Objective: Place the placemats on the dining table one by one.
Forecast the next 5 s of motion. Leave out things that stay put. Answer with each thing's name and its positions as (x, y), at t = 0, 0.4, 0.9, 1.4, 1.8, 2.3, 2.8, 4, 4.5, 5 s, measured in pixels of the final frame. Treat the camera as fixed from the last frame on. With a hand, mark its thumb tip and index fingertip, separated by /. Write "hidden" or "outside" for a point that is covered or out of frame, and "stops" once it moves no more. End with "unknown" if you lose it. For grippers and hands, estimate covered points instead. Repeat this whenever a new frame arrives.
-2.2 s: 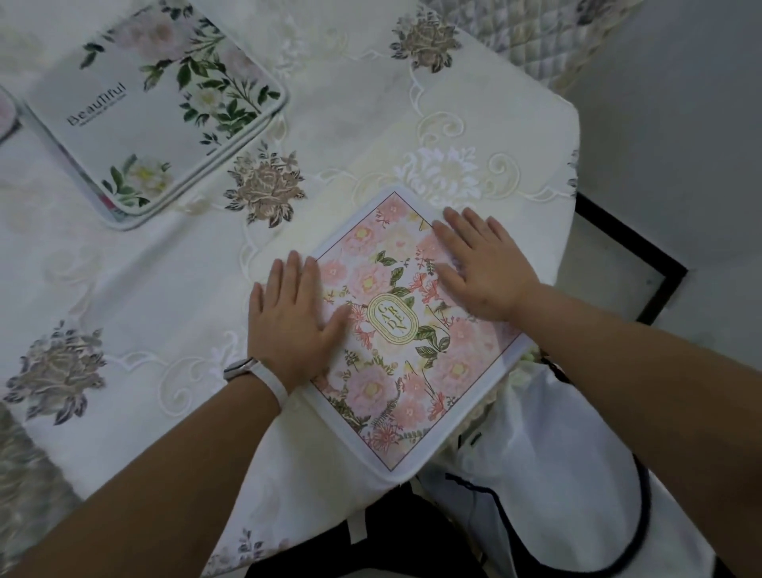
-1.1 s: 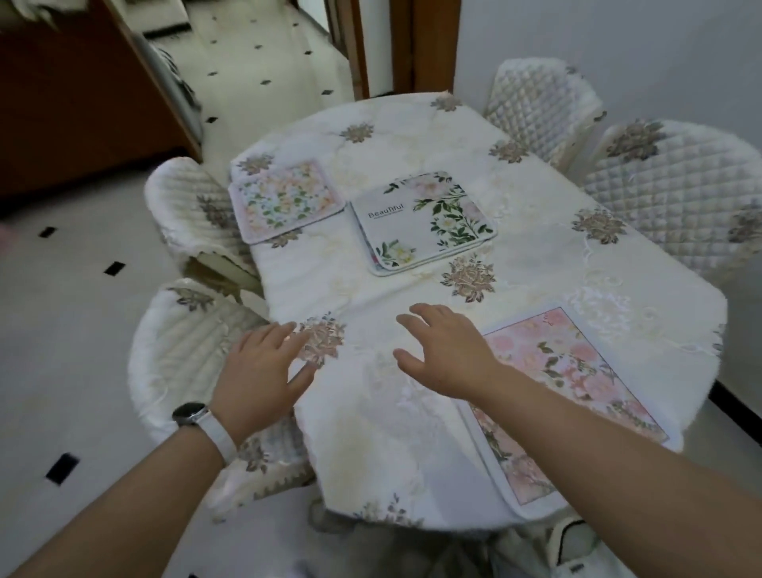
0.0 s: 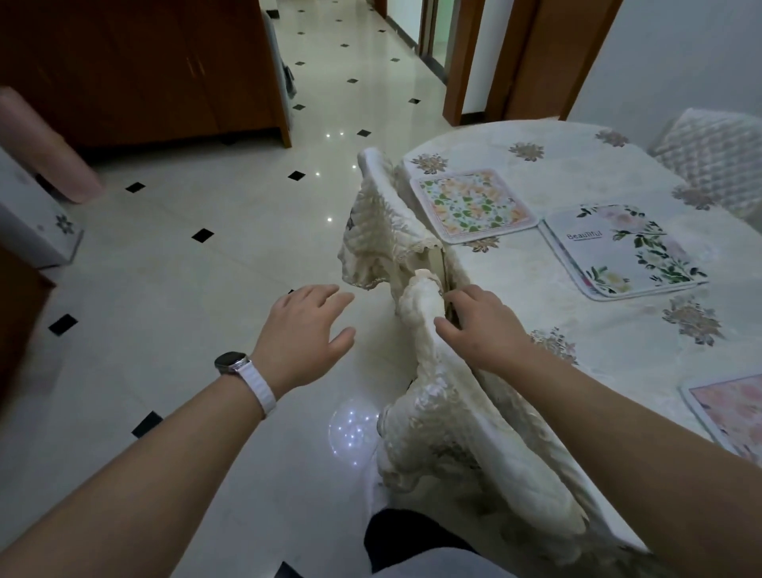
white floral placemat with "Beautiful" text: (623, 248) (623, 248) (623, 248) (623, 248) (623, 248) (616, 245) (616, 248) (554, 225) (518, 203) (468, 171)
left hand: (349, 329)/(345, 301) (372, 235)/(370, 222) (465, 194)/(470, 184) (508, 199)/(515, 198) (530, 199)/(538, 198) (559, 211)/(562, 207) (570, 212)/(570, 209) (516, 177)/(534, 171) (482, 142)/(498, 138) (428, 121)/(431, 114)
right hand: (438, 316)/(446, 298) (440, 249)/(449, 246) (515, 229)/(527, 225) (551, 241)/(568, 246) (568, 248)/(584, 258) (596, 272)/(614, 285) (617, 286)/(627, 291) (590, 252)/(596, 251) (557, 207)/(565, 201) (507, 168)/(513, 162)

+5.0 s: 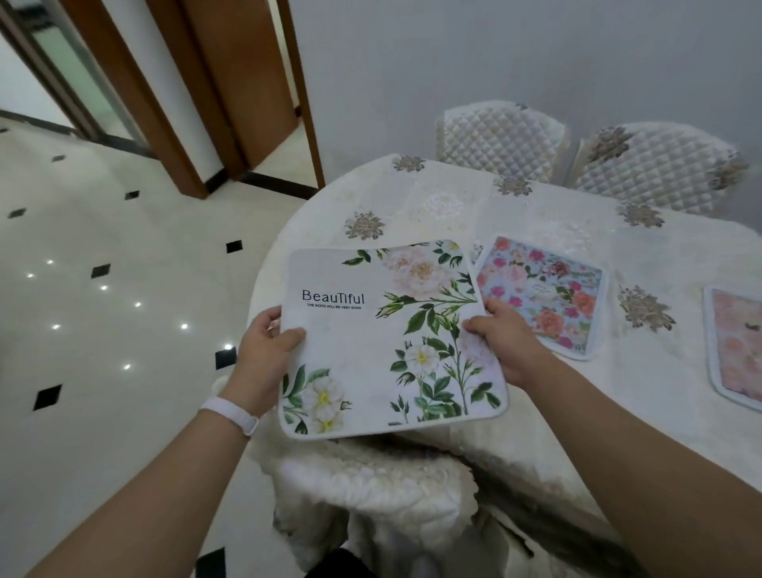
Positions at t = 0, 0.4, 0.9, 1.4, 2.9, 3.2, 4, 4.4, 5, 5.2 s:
white floral placemat with "Beautiful" text: (388, 336) (260, 336) (126, 295) (149, 242) (300, 107) (348, 99) (445, 80) (472, 77) (492, 100) (499, 111)
left hand: (303, 330)/(294, 312) (161, 346)/(156, 329) (11, 297)/(7, 281) (63, 231)/(64, 221) (275, 82)/(282, 78) (328, 74)/(335, 70) (442, 56)/(452, 55) (485, 55)/(498, 54) (524, 79)/(535, 81) (538, 90)/(546, 92)
right hand: (463, 327)/(459, 313) (323, 312)/(321, 300) (179, 275)/(181, 268) (191, 228)/(195, 222) (314, 104)/(319, 100) (361, 99)/(365, 94) (448, 83)/(454, 81) (463, 86)/(469, 83) (464, 114)/(468, 115) (467, 124)/(471, 128)

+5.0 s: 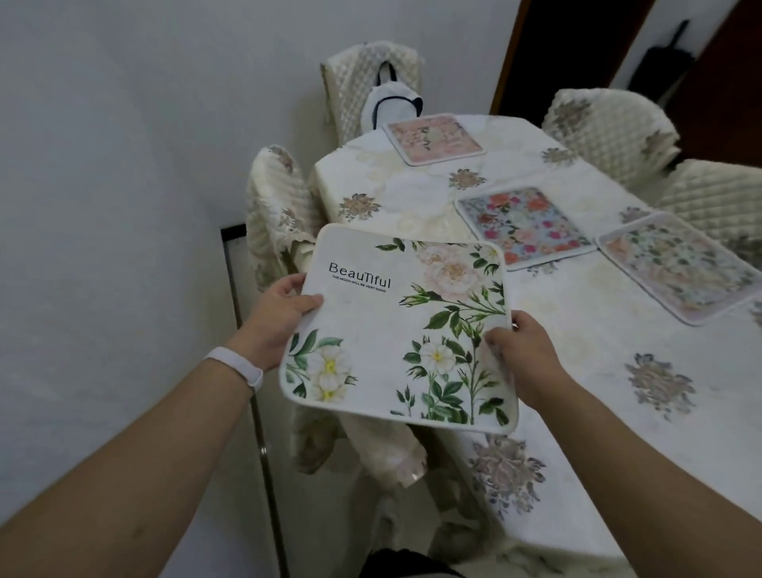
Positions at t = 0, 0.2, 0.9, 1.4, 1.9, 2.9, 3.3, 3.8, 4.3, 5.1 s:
white floral placemat with "Beautiful" text: (404, 327) (419, 304) (481, 319) (472, 349) (474, 353) stops
left hand: (321, 299)/(318, 282) (348, 266)/(348, 253) (442, 258)/(450, 253) (447, 285)/(455, 281) (444, 294)/(452, 281) (518, 324)/(532, 306) (482, 311)/(491, 288) (436, 354)/(455, 347) (455, 324)/(476, 306) (474, 310)/(489, 306)
right hand: (489, 333)/(488, 322) (501, 315)/(502, 305) (533, 357)/(542, 353) (511, 392)/(522, 389) (509, 395)/(539, 402) (524, 335)/(554, 332) (520, 373)/(558, 379) (440, 356)/(464, 355) (499, 377)/(531, 372) (519, 356)/(547, 359)

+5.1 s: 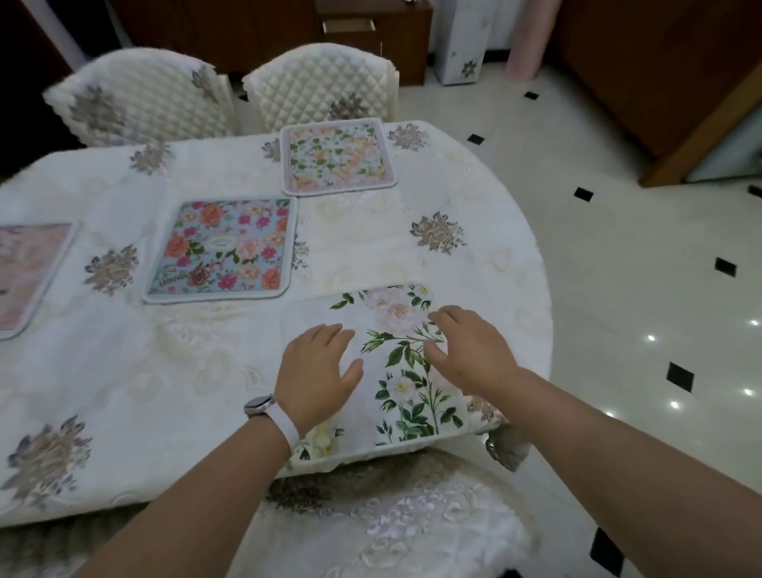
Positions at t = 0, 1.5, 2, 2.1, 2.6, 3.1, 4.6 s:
left hand: (358, 359)/(348, 336) (640, 188)/(607, 181) (604, 96)/(579, 98) (597, 85)/(572, 86) (538, 37)/(514, 43) (454, 19)/(433, 27) (213, 5)/(199, 24)
right hand: (426, 337)/(429, 311) (695, 185)/(682, 173) (654, 83)/(644, 75) (642, 71)/(632, 66) (568, 23)/(556, 22) (482, 1)/(467, 0) outside

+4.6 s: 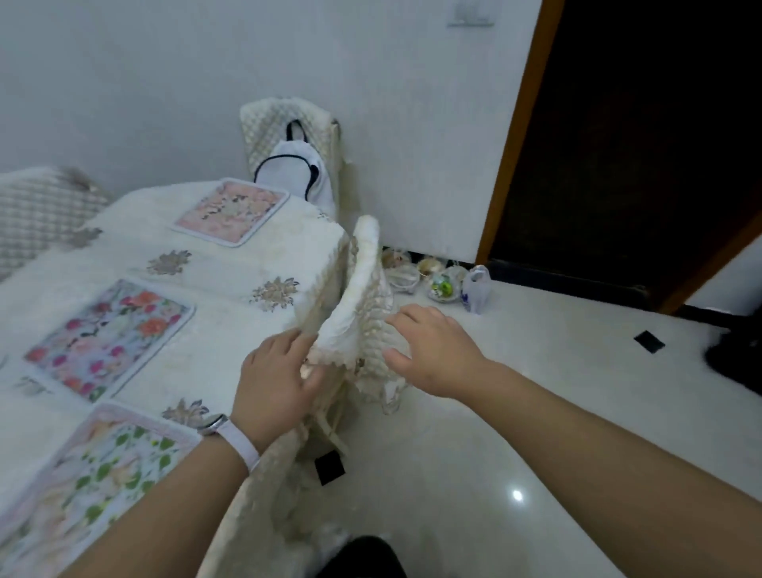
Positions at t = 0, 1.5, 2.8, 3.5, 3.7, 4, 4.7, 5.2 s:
blue placemat with pink and orange roses: (107, 337) (109, 322) (163, 309) (215, 296) (241, 291) (257, 278) (264, 283) (259, 285)
left hand: (321, 364)/(314, 340) (116, 371)/(99, 383) (178, 338)/(154, 346) (201, 329)/(183, 323) (225, 315)/(210, 308) (241, 307)/(226, 301) (231, 318)/(212, 327) (270, 301)/(244, 308)
right hand: (386, 342)/(388, 315) (182, 303)/(180, 296) (218, 310)/(215, 304) (259, 255)/(259, 252) (281, 253)/(277, 250) (301, 249)/(296, 244) (311, 263)/(305, 260) (297, 271)/(282, 262)

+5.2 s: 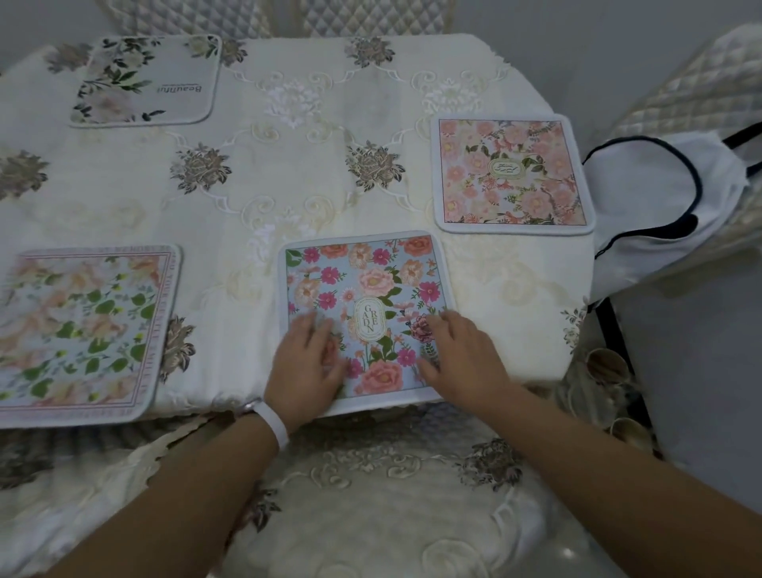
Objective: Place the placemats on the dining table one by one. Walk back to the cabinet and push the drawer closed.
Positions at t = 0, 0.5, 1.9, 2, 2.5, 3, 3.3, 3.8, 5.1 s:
left hand: (346, 354)/(328, 318) (349, 305)/(343, 274) (355, 350)/(341, 312) (353, 357)/(335, 319) (320, 358)/(308, 327) (315, 350)/(304, 323) (258, 378)/(240, 347) outside/(37, 526) unknown
right hand: (420, 357)/(430, 318) (352, 319)/(353, 283) (361, 356)/(371, 319) (375, 356)/(387, 316) (428, 338)/(438, 313) (380, 331)/(383, 301) (330, 332)/(327, 288) (126, 495)/(124, 431) unknown

